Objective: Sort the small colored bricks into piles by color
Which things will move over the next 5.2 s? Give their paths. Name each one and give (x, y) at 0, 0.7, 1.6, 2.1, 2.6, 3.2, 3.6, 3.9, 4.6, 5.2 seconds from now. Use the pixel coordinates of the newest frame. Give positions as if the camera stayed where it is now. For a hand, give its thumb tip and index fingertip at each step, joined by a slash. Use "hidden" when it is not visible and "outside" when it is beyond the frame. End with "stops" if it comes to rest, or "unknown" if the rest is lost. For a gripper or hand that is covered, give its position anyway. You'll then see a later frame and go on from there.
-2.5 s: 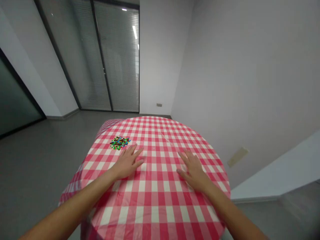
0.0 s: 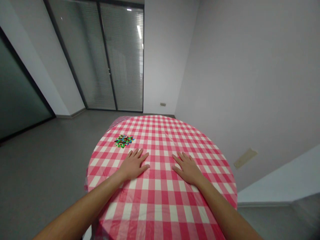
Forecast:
pile of small colored bricks: (124, 141) (124, 141) (126, 143) (133, 145) (149, 153) (162, 167) (159, 167) (159, 167) (160, 166) (161, 164)

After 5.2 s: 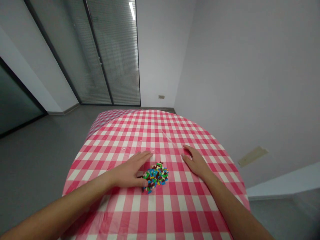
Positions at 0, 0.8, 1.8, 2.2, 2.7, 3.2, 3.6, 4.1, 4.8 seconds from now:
pile of small colored bricks: (155, 177) (164, 174) (158, 172) stops
left hand: (149, 187)/(153, 157) (168, 183)/(164, 156) (150, 148)/(154, 145) (145, 144)/(149, 147) (152, 144)/(155, 149) (151, 153)/(153, 153) (151, 167)/(157, 160) (154, 152)/(157, 154) (152, 157)/(157, 155)
right hand: (183, 153)/(183, 145) (182, 155)/(182, 145) (162, 160)/(161, 147) (165, 158)/(164, 148) (149, 171)/(152, 173) (159, 165)/(157, 165) (165, 163)/(161, 163) (163, 155)/(159, 157) (161, 159)/(160, 161)

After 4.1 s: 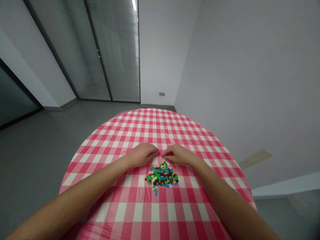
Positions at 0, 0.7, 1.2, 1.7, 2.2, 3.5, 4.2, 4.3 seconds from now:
small cream brick: hidden hidden (161, 156) (158, 157) (149, 148) (143, 141) stops
left hand: (157, 155)/(159, 156) (155, 160)/(160, 158) (155, 159)/(159, 159) (158, 159)/(158, 160) (149, 148)/(148, 151) (141, 142)/(142, 143) stops
right hand: (166, 158)/(162, 160) (164, 162)/(163, 164) (163, 156)/(162, 157) (161, 158)/(161, 157) (164, 155)/(163, 154) stops

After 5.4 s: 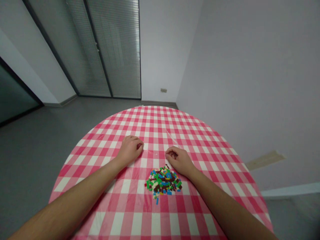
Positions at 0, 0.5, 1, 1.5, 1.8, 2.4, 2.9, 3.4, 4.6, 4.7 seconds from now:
left hand: (141, 145)/(143, 146) (141, 144)/(143, 144) (142, 145)/(142, 147) (141, 145)/(143, 145) (142, 144)/(143, 147) (143, 141)/(145, 143) (142, 139)/(144, 137) (159, 171)/(160, 173) (158, 172)/(157, 176) (158, 172)/(157, 176)
right hand: (168, 156)/(166, 156) (168, 156)/(166, 156) (168, 156)/(166, 156) (168, 156)/(166, 156) (168, 156)/(166, 156) (168, 156)/(166, 156) (167, 157)/(166, 156) (167, 173)/(160, 174) (170, 178)/(166, 178) (169, 177)/(166, 178)

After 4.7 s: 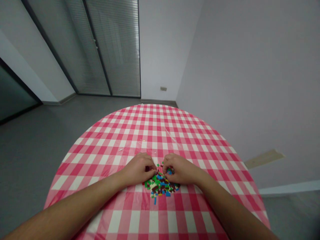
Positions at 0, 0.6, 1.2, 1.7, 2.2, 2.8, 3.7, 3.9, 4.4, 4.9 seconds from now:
small cream brick: hidden (160, 167) (159, 161) (143, 143) stops
left hand: (156, 170)/(156, 174) (156, 169)/(159, 171) (158, 162)/(159, 163) (141, 144)/(142, 143) (145, 148)/(145, 149) (145, 150)/(146, 146) (150, 165)/(155, 167) (150, 170)/(156, 172) (150, 173)/(154, 174) (150, 174)/(154, 175)
right hand: (168, 176)/(164, 176) (163, 169)/(162, 171) (158, 162)/(163, 159) (165, 155)/(165, 153) (167, 153)/(167, 152) (167, 153)/(166, 152) (166, 160)/(163, 161) (168, 163)/(165, 164) (174, 170)/(168, 171) (174, 171)/(168, 172)

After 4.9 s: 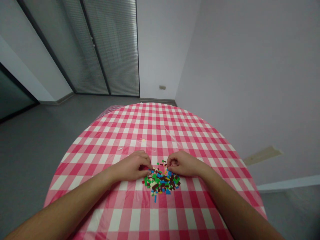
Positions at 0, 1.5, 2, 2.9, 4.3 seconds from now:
left hand: (150, 172)/(154, 173) (150, 173)/(154, 173) (150, 172)/(152, 175) (156, 166)/(156, 167) (157, 164)/(158, 166)
right hand: (174, 169)/(168, 170) (169, 171)/(164, 175) (169, 169)/(166, 174) (163, 162)/(162, 163) (159, 164)/(162, 162)

